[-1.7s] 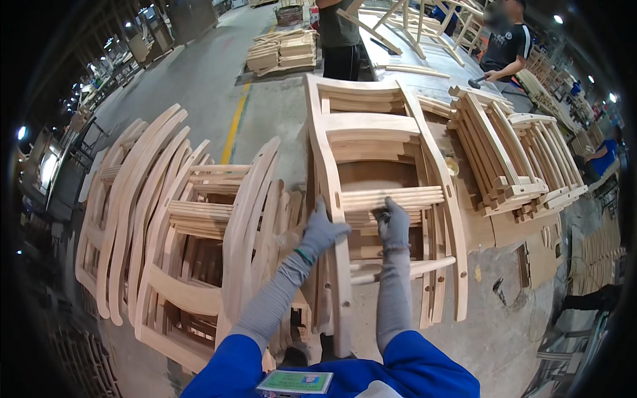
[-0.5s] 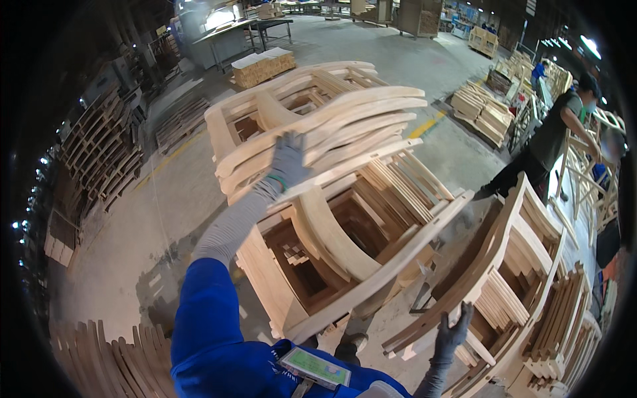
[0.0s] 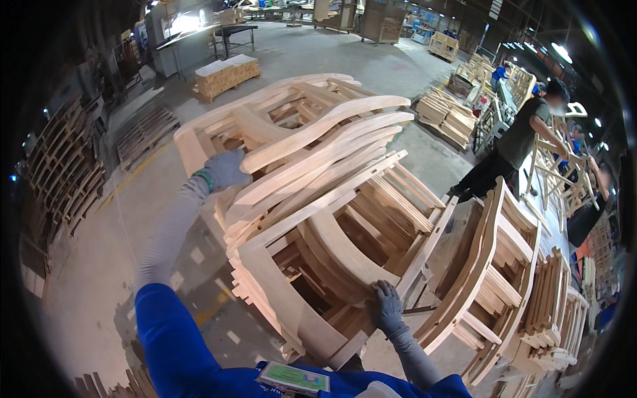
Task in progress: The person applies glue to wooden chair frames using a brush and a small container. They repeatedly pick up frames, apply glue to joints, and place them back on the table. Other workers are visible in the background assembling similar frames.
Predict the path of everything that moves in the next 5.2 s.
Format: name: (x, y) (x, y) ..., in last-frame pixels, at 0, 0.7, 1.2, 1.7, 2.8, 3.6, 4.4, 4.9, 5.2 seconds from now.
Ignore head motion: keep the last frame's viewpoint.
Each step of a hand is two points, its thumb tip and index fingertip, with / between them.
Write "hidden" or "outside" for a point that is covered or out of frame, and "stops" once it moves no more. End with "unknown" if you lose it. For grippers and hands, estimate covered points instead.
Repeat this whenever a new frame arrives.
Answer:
wooden chair back frame: (294, 116) (240, 191) (274, 224) (295, 258) (498, 316) (501, 284) (509, 277) (517, 277) (514, 274)
left hand: (254, 183)/(242, 159) (227, 348)/(209, 335) (231, 369)/(223, 358) (201, 370)/(191, 359) (491, 322)/(482, 319) (462, 340)/(466, 309) (459, 322)/(464, 288) (457, 328)/(463, 301) (421, 316)/(424, 290)
right hand: (369, 300)/(376, 283) (239, 180)/(267, 172) (273, 243)/(284, 240) (330, 251)/(326, 252) (508, 347)/(505, 345) (508, 308)/(507, 301) (494, 358)/(495, 360) (497, 348)/(505, 349) (463, 308)/(483, 304)

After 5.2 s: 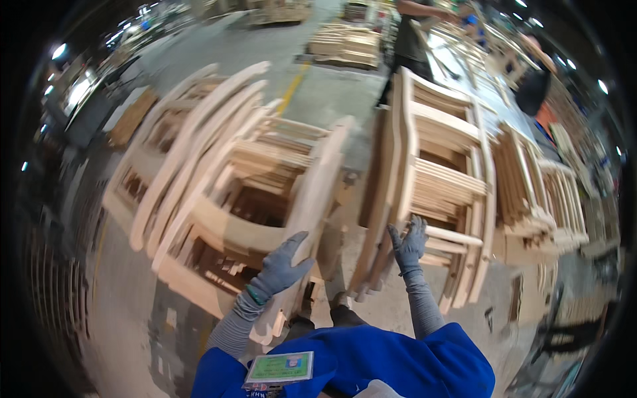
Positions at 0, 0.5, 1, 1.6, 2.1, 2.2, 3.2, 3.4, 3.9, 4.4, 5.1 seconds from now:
wooden chair back frame: (177, 136) (183, 132) (184, 130) (192, 202) (197, 211) (193, 214) (233, 211) (331, 160) (422, 170) (441, 169) (443, 172)
left hand: (312, 262)/(304, 232) (167, 212)/(151, 191) (161, 214)/(155, 204) (192, 331)/(180, 321) (198, 316)/(194, 310) (187, 305)/(183, 301) (100, 272)/(89, 244) unknown
right hand: (392, 231)/(420, 218) (300, 254)/(317, 230) (279, 257)/(286, 232) (187, 175)/(197, 151) (186, 209)/(202, 205) (185, 220)/(200, 208) (318, 274)/(293, 269) (473, 259)/(431, 251) (479, 204)/(464, 199) (454, 185)/(448, 181) (386, 234)/(382, 222)

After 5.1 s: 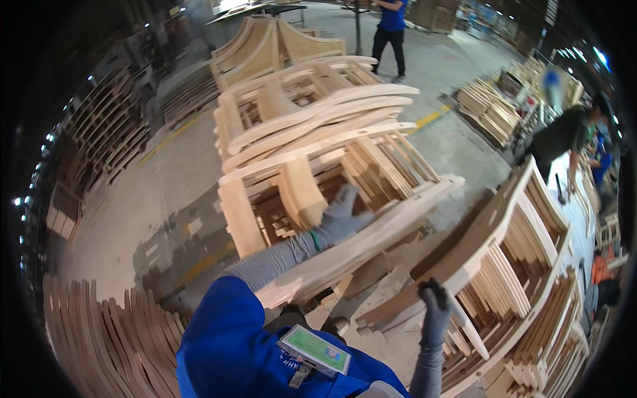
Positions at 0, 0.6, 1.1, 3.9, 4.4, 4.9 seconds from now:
wooden chair back frame: (503, 274) (516, 272) stops
wooden chair back frame: (309, 95) (309, 105) (308, 108) (511, 291) (526, 303) (503, 301)
left hand: (377, 218)/(365, 190) (283, 133)/(276, 118) (266, 138)/(266, 129) unknown
right hand: (430, 292)/(434, 280) (328, 242)/(340, 229) (333, 243)/(342, 230) outside unknown

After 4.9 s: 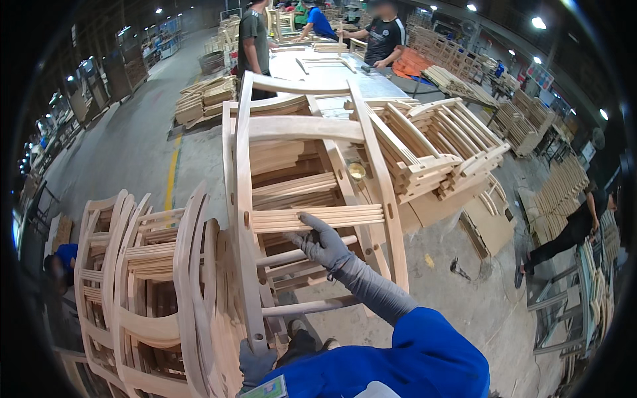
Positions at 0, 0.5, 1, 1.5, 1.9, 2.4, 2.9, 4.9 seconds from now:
wooden chair back frame: (314, 199) (293, 167) (283, 173) (280, 189) (287, 177) stops
wooden chair back frame: (157, 284) (157, 284) (157, 284) (157, 284) (157, 284) (157, 284) (170, 310) (217, 263)
left hand: (272, 350)/(257, 343) (267, 296)/(243, 271) (276, 300)/(245, 285) (278, 304)/(249, 291) (235, 349)/(197, 347) (196, 379)/(185, 374) (177, 377)/(155, 383) unknown
right hand: (305, 216)/(298, 213) (281, 179)/(272, 188) (384, 255)/(395, 241) (380, 257)/(388, 242) (372, 265)/(384, 251) (344, 240)/(348, 224) (179, 262)/(176, 248) (426, 397)/(386, 365)

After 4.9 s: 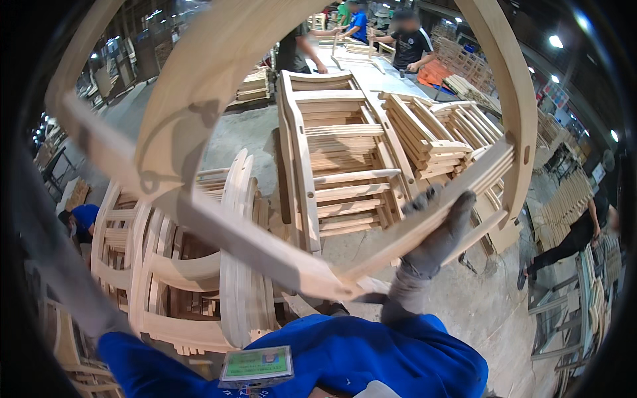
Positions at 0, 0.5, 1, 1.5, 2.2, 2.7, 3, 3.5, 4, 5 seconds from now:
wooden chair back frame: (318, 149) (345, 123) (343, 128) (333, 128) (342, 126) (336, 124) stops
thin glue brush: hidden hidden hidden hidden (400, 171) (400, 171) (400, 171) (391, 173) (442, 136) (483, 136)
left hand: (138, 159)/(57, 85) (308, 250)/(278, 229) (302, 219)/(279, 197) (299, 206)/(288, 198) (310, 206)/(286, 195) (442, 194)/(433, 178) (421, 192)/(409, 179) (400, 184)/(389, 186) (437, 136)/(438, 141) (384, 151)/(382, 152)
right hand: (474, 198)/(445, 179) (366, 117)/(357, 118) (336, 141)/(331, 142) (411, 188)/(419, 175) (436, 235)/(432, 228) (496, 247)/(492, 245) (498, 239)/(494, 237) (477, 172)/(473, 169) (442, 134)/(438, 123) (481, 138)/(480, 134)

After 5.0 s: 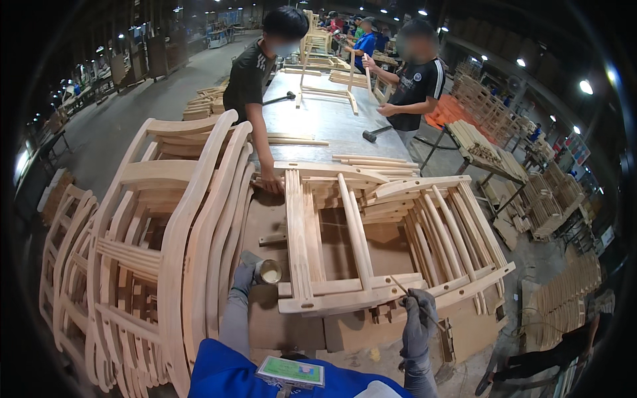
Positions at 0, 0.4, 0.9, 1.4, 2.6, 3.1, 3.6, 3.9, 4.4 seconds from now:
small glue cup with handle: (268, 272) (267, 332) outside outside (105, 382) (112, 363) (108, 343) (104, 341) (100, 344)
thin glue brush: (416, 301) (435, 344) outside outside outside outside (175, 392) (174, 386) (167, 380)
left hand: (255, 261)/(258, 259) (245, 329)/(252, 321) outside outside (115, 390)/(95, 360) (94, 346)/(111, 335) (92, 323)/(111, 322) (91, 330)/(104, 319) (90, 339)/(95, 319)
right hand: (412, 302)/(412, 293) (433, 343)/(434, 340) outside outside outside outside (174, 389)/(177, 387) (170, 378)/(174, 380) (161, 371)/(169, 378)

